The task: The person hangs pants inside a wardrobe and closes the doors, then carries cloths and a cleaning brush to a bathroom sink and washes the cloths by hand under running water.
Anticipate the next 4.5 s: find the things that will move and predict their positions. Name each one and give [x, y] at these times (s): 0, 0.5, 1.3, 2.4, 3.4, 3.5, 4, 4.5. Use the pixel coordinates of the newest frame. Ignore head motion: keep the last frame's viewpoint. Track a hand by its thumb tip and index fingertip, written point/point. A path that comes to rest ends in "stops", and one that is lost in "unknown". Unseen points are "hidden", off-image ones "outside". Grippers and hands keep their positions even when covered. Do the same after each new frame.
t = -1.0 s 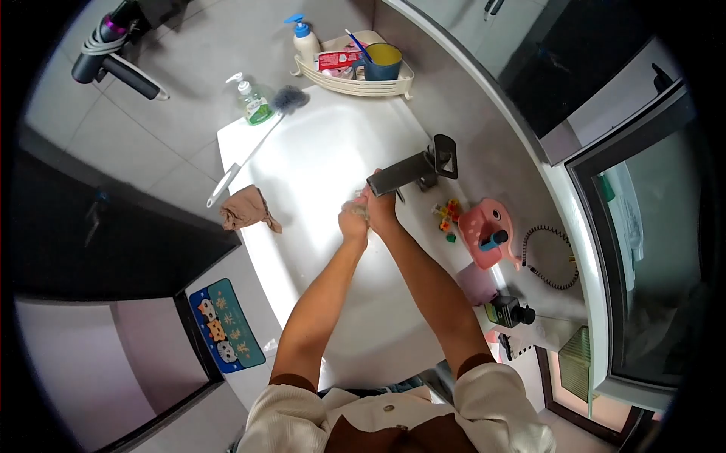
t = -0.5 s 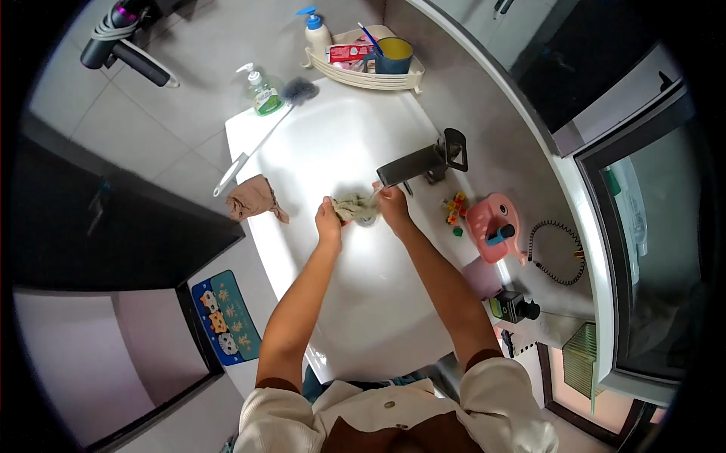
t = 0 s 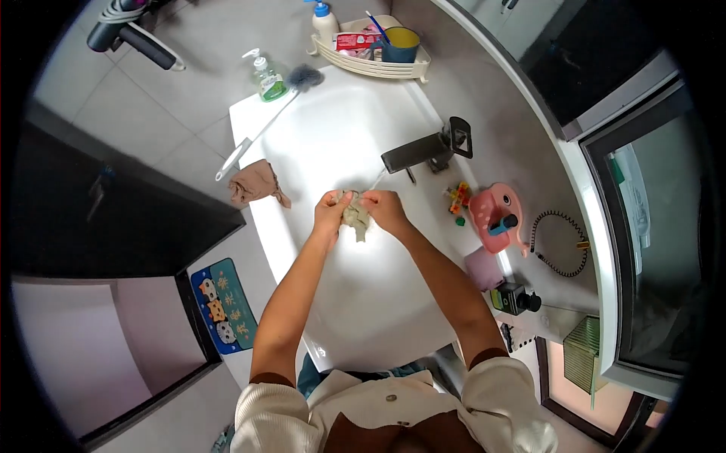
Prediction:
pale green cloth: [355, 214] [357, 199] [364, 209] [341, 230] [343, 216] [342, 219] [344, 223] [360, 204]
left hand: [348, 192]/[348, 195] [311, 203]/[311, 198] [325, 207]/[326, 202] [337, 224]/[332, 220] [335, 200]/[331, 194] [334, 209]/[330, 200] [337, 213]/[336, 208] [355, 184]/[346, 181]
right hand: [362, 202]/[363, 201] [403, 176]/[403, 172] [405, 193]/[405, 190] [365, 203]/[371, 203] [354, 210]/[357, 202] [362, 211]/[367, 199] [361, 214]/[372, 198] [355, 204]/[366, 199]

